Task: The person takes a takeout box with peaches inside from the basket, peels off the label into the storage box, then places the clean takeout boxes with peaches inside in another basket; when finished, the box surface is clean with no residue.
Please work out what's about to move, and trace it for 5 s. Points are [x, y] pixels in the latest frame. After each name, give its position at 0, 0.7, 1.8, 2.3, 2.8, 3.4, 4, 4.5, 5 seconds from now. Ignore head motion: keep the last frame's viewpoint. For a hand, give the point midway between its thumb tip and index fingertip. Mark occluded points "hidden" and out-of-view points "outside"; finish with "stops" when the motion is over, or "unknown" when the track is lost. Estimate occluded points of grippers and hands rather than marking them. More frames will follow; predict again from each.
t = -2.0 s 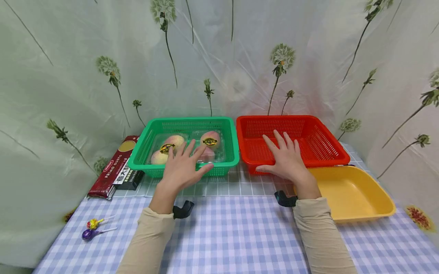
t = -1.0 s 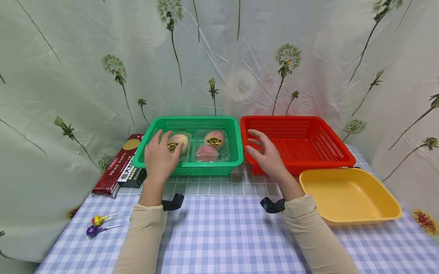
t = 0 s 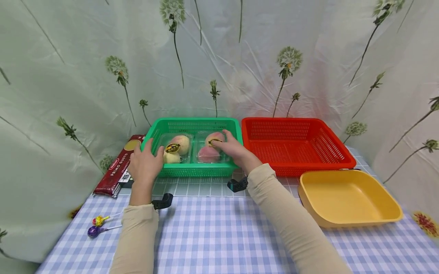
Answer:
clear plastic box of pink peaches: [211, 146] [209, 145] [212, 142] [221, 139] [228, 173] [238, 196] [242, 197] stops
round black and yellow label: [215, 142] [210, 140] [213, 133] [227, 129] [236, 162] [242, 186] stops
left hand: [152, 141] [150, 144] [149, 146] [148, 146] [147, 146] [153, 138] [207, 160] [217, 188] [223, 192]
right hand: [216, 136] [211, 136] [219, 129] [239, 129] [246, 157] [249, 176] [251, 178] [255, 176] [251, 177]

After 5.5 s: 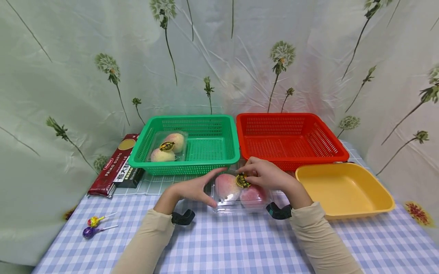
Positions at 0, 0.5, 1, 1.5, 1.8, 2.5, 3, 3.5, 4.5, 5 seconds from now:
clear plastic box of pink peaches: [241, 192] [241, 192] [241, 192] [242, 192] [242, 192] [242, 192] [242, 192] [246, 191] [249, 197] [261, 179]
round black and yellow label: [243, 180] [243, 181] [247, 180] [267, 175] [284, 173] [312, 180] [310, 185] stops
right hand: [240, 178] [239, 178] [246, 174] [262, 168] [280, 167] [310, 174] [313, 176] [312, 152] [323, 148] [326, 150]

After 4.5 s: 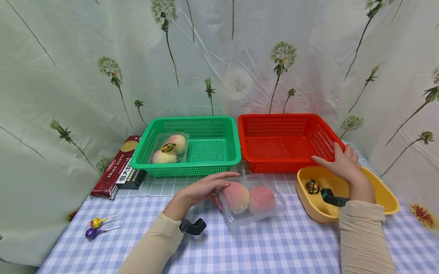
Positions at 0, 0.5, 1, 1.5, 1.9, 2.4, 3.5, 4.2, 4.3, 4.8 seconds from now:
clear plastic box of pink peaches: [250, 199] [262, 180] [270, 139] [274, 137] [274, 143] [282, 145] [290, 144] stops
left hand: [233, 181] [238, 164] [250, 133] [264, 129] [266, 135] [270, 146] [266, 143] [197, 150] [188, 149] [148, 146]

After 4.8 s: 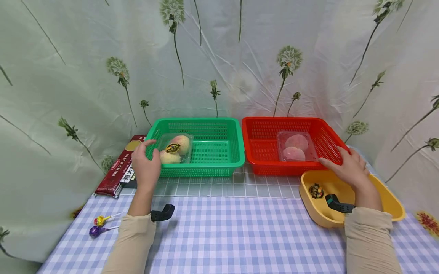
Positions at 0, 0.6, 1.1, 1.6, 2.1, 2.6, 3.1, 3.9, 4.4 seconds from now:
clear plastic box of yellow-pink peaches: [174, 149] [174, 149] [174, 149] [174, 149] [174, 149] [179, 149] [189, 148] [201, 137] [214, 151]
round black and yellow label: [173, 148] [173, 148] [173, 148] [173, 148] [173, 148] [178, 146] [187, 143] [207, 127] [222, 141]
left hand: [153, 145] [142, 149] [142, 149] stops
right hand: [330, 152] [283, 141] [224, 143] [195, 147] [185, 149] [188, 147] [196, 143] [220, 127] [236, 138]

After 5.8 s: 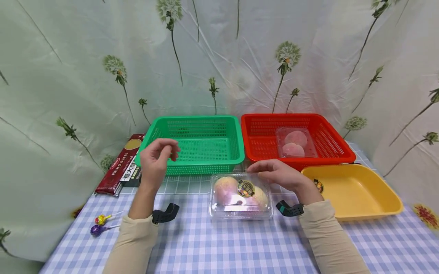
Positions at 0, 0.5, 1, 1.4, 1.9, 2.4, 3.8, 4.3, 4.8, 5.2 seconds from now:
round black and yellow label: [246, 189] [249, 188] [249, 188] [248, 185] [250, 187] [256, 186] [324, 183] [332, 184] stops
left hand: [169, 144] [212, 181] [223, 185] [224, 182] [225, 183] [225, 182] [225, 182] [225, 183] [224, 180] [225, 177]
right hand: [250, 175] [249, 180] [247, 178] [243, 183] [248, 185] [260, 183] [325, 178] [332, 177] unknown

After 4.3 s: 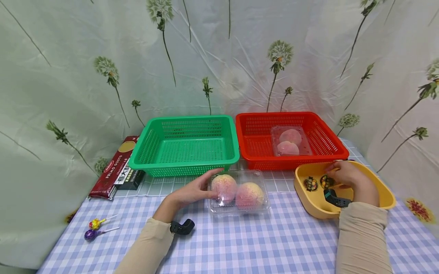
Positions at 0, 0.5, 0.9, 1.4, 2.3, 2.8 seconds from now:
clear plastic box of yellow-pink peaches: [237, 192] [237, 192] [238, 192] [239, 195] [243, 196] [253, 185]
left hand: [220, 183] [219, 180] [220, 177] [221, 178] [224, 179] [227, 171]

